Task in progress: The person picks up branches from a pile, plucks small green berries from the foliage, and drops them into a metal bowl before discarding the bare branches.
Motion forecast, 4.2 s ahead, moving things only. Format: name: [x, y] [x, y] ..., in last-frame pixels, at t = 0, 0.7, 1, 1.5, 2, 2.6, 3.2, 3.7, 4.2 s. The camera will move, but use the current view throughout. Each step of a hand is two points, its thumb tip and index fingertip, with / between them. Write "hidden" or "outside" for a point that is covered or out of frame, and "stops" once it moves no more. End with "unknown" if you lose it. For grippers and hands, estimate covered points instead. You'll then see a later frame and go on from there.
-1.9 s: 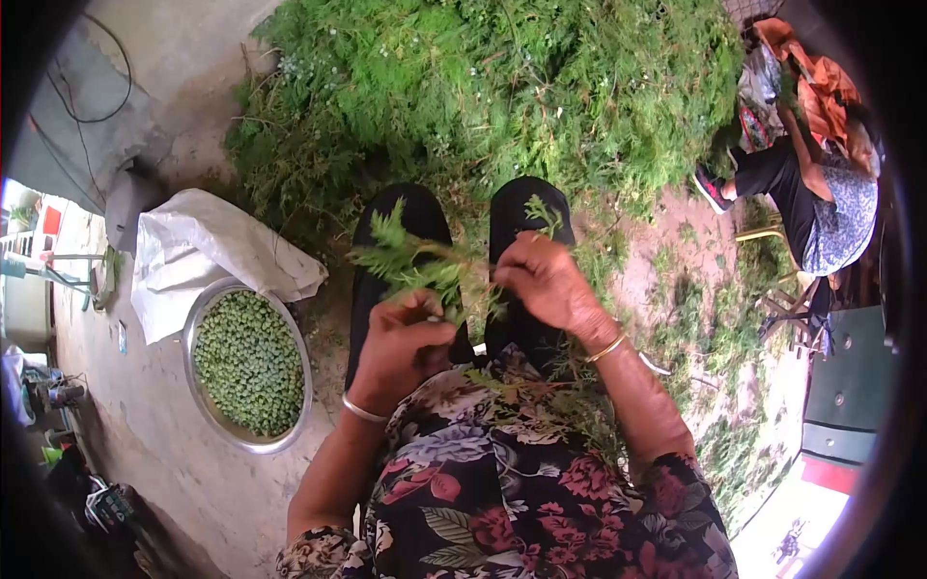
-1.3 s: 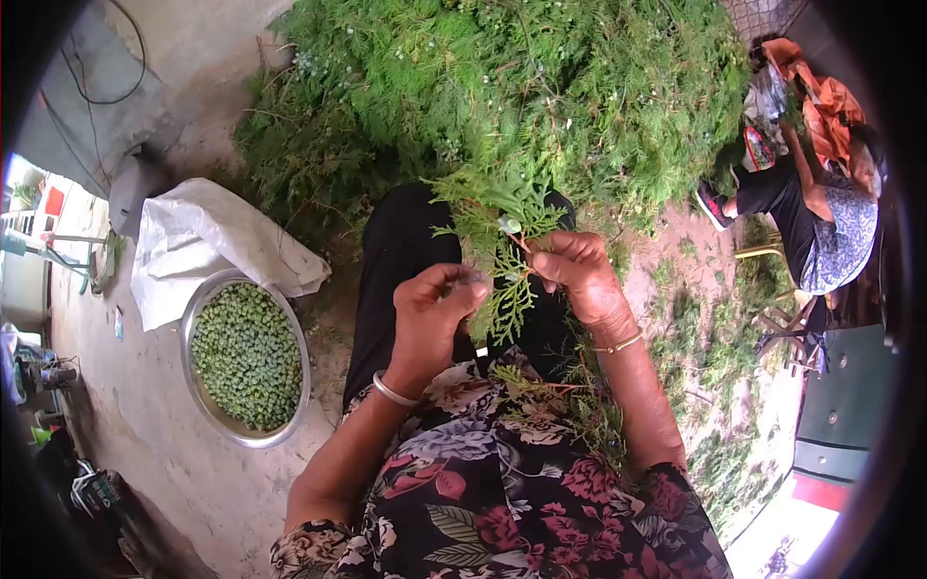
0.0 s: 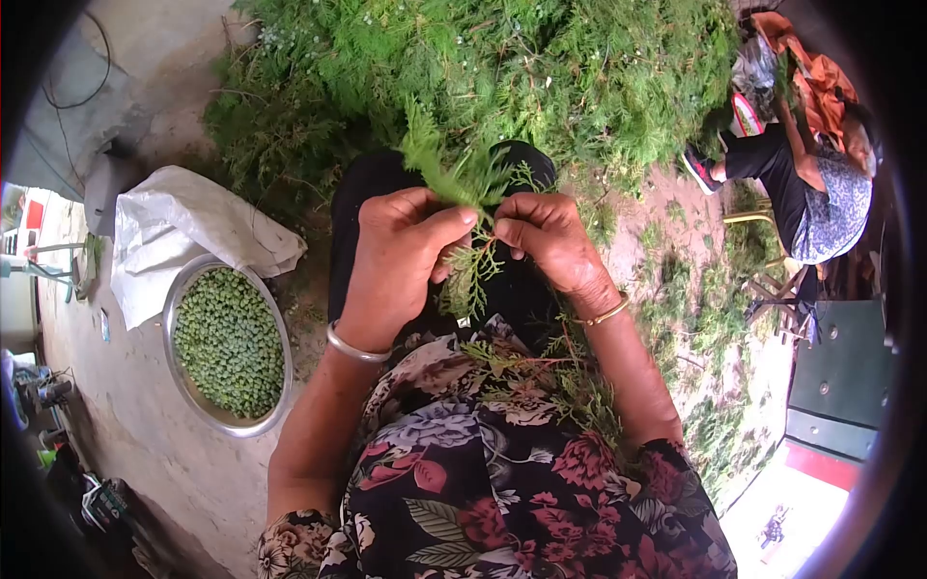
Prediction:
small green cypress sprig: [469, 203] [718, 167] hidden hidden hidden hidden hidden hidden hidden
forked branch with sparse foliage: [547, 376] [683, 230] [769, 232] [700, 210] [581, 208] [647, 221] [769, 438] hidden hidden
clump of loose cypress clippings: hidden hidden hidden hidden hidden [583, 316] [583, 316] [583, 316] [577, 281]
left hand: [470, 213]/[468, 212] [213, 345]/[187, 331] [268, 279]/[255, 261] [619, 269]/[620, 225] [555, 289]/[544, 296] [528, 337]/[529, 323] [430, 234]/[428, 241] [473, 171]/[470, 174] [622, 213]/[615, 159]
right hand: [496, 228]/[499, 235] [736, 146]/[720, 142] unknown

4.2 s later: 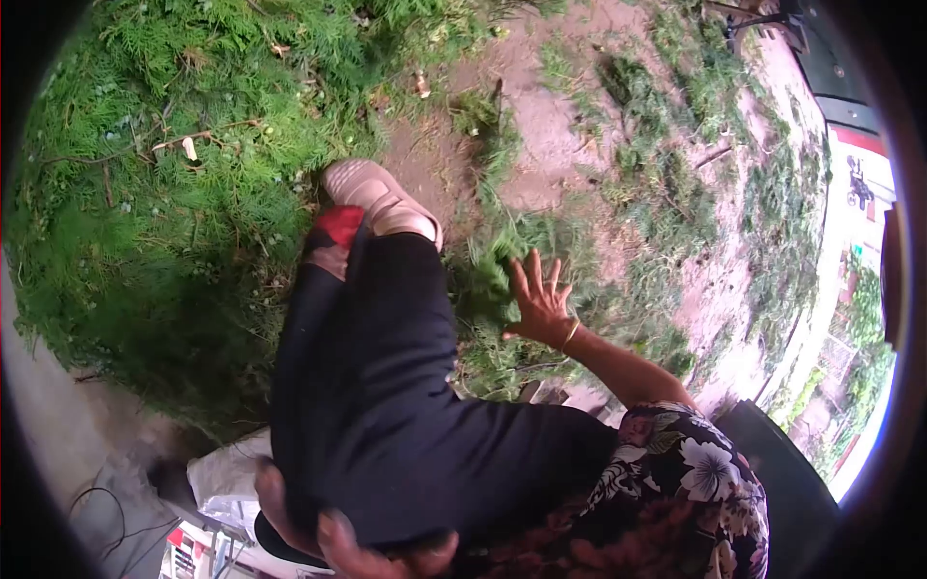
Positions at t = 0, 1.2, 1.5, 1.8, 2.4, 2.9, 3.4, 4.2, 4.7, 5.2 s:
clump of loose cypress clippings: [514, 275] [499, 213] [499, 213] [499, 213] [499, 213] hidden hidden hidden hidden hidden
short leafy twig: [492, 138] [497, 130] [621, 189] hidden hidden hidden hidden hidden hidden hidden
long curved branch with leafy tips: hidden hidden hidden hidden [456, 112] [55, 105] [51, 442] hidden [113, 509] [757, 122]
left hand: [440, 544]/[320, 515] [370, 439]/[301, 377] [365, 404]/[300, 341] [367, 374]/[311, 312] [408, 462]/[352, 416] [286, 565]/[239, 538] [167, 565]/[150, 534] [182, 550]/[179, 540] [285, 548]/[280, 551] [259, 534]/[244, 525]
right hand: [508, 336]/[515, 261] [512, 182]/[506, 179] [669, 292]/[673, 290] [610, 239]/[606, 219] [463, 88]/[454, 98] unknown

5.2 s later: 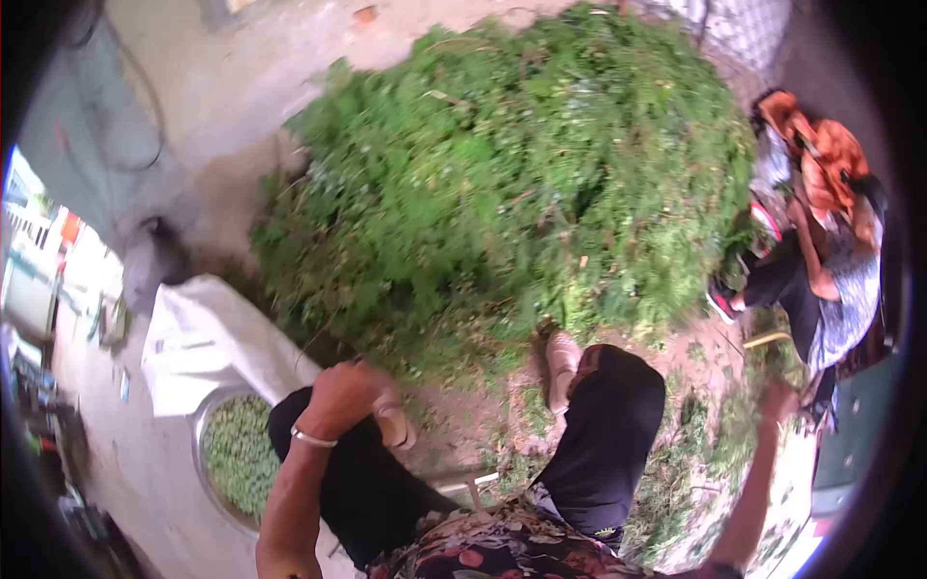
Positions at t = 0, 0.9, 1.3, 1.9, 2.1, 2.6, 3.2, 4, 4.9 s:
bushy cypress branch with berries: hidden [364, 292] [364, 292] [386, 284] [408, 269] [440, 178] [464, 337] hidden [457, 351]
bare forked brown branch: hidden hidden hidden hidden hidden [577, 229] [533, 255] [561, 270] [498, 97]
left hand: [373, 387]/[368, 370] [352, 279]/[331, 279] [360, 285]/[339, 264] [380, 283]/[377, 284] [398, 274]/[398, 274] [432, 171]/[423, 158] [452, 382]/[454, 365] [551, 282]/[563, 263] [420, 111]/[418, 104]
right hand: [764, 386]/[764, 378] [519, 281]/[518, 276] [516, 285]/[519, 289] [527, 296]/[527, 294] [536, 284]/[536, 282] [579, 252]/[577, 250] [569, 244]/[567, 241] [527, 284]/[533, 281] [551, 263]/[556, 256]

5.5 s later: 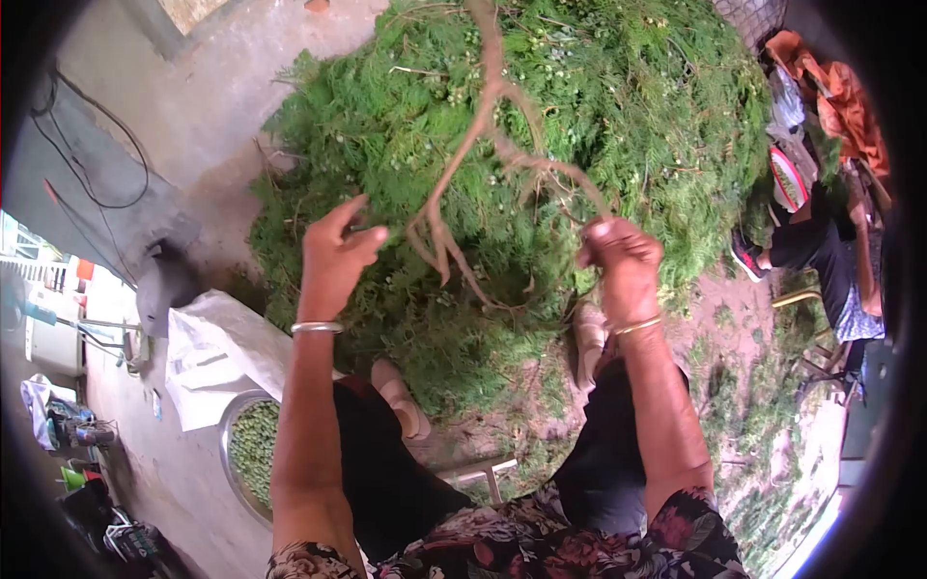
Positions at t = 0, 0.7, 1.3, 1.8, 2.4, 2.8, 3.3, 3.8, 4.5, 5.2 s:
thin-stemmed cypress sprig with berries: hidden hidden [419, 345] [448, 264] [527, 236] [498, 265] [457, 269] [488, 258] [474, 255] [484, 268]
left hand: [379, 234]/[366, 206] [355, 312]/[347, 289] [404, 362]/[399, 351] [412, 277]/[410, 286] [483, 305]/[493, 312] [426, 280]/[416, 252] [416, 268]/[415, 260] [316, 232]/[330, 231] [439, 259]/[440, 275] [433, 277]/[444, 271]
right hand: [599, 225]/[589, 235] [795, 531]/[793, 534] [534, 281]/[536, 272] [521, 268]/[525, 270] [548, 179]/[534, 181] [506, 242]/[472, 229] [448, 285]/[448, 277] [475, 251]/[463, 254] [438, 284]/[442, 263] [472, 274]/[466, 268]

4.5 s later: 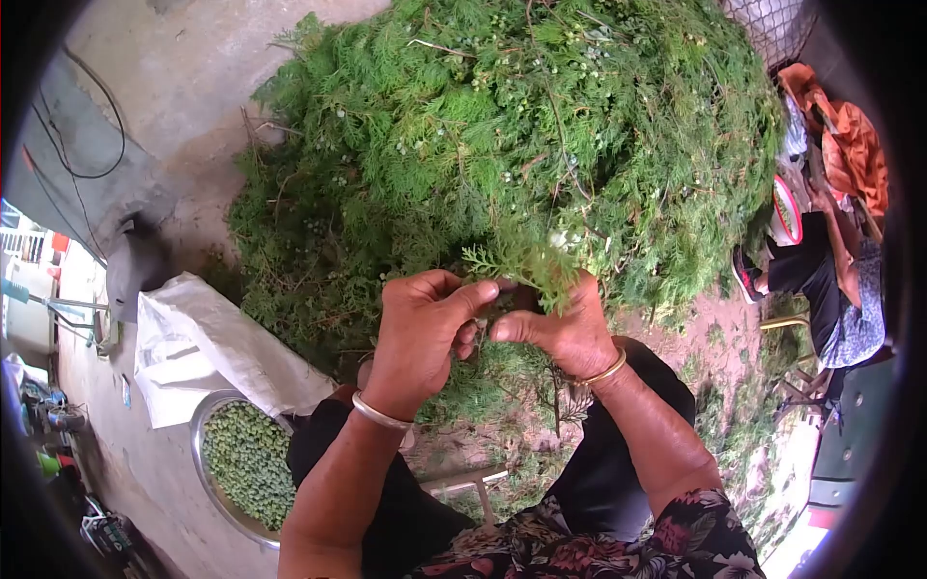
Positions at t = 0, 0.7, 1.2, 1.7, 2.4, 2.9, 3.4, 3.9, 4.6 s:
thin-stemmed cypress sprig with berries: [536, 282] [550, 301] [548, 292] [551, 300] [554, 298] [539, 295] [551, 292] [529, 299] [515, 298]
left hand: [488, 282]/[484, 300] [487, 309]/[501, 302] [530, 316]/[531, 304] [502, 307]/[499, 301] [515, 339]/[516, 341] [493, 287]/[498, 293] [417, 264]/[429, 253] [444, 276]/[445, 268] [424, 269]/[429, 262]
right hand: [493, 318]/[496, 290] [532, 306]/[522, 297] [530, 294]/[526, 274] [524, 325]/[508, 301] [546, 267]/[535, 298] [553, 281]/[545, 336] [578, 284]/[566, 334] [550, 305]/[535, 337] [500, 324]/[491, 321]

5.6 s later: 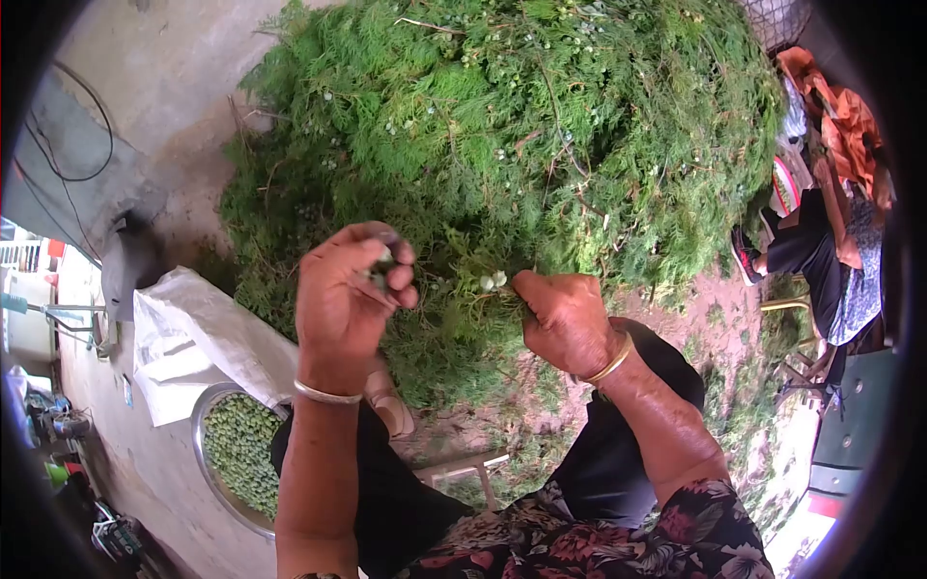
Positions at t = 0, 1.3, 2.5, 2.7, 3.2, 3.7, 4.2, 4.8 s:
thin-stemmed cypress sprig with berries: [492, 294] [498, 321] [558, 274] [577, 266] [638, 248] [652, 249] [565, 279] [560, 261]
small twig with berry cluster: hidden hidden hidden hidden [471, 290] [485, 223] [470, 212] [480, 224]
left hand: [379, 233]/[396, 237] [489, 314]/[491, 303] [211, 465]/[193, 447] [231, 391]/[222, 374] [488, 314]/[480, 307] [482, 269]/[482, 266] [505, 275]/[508, 265] [494, 279]/[489, 259]
right hand: [535, 313]/[530, 297] [520, 328]/[513, 320] [556, 242]/[537, 233] [553, 247]/[547, 240] [617, 234]/[609, 238] [620, 244]/[616, 246] [534, 274]/[533, 260] [525, 266]/[529, 262]

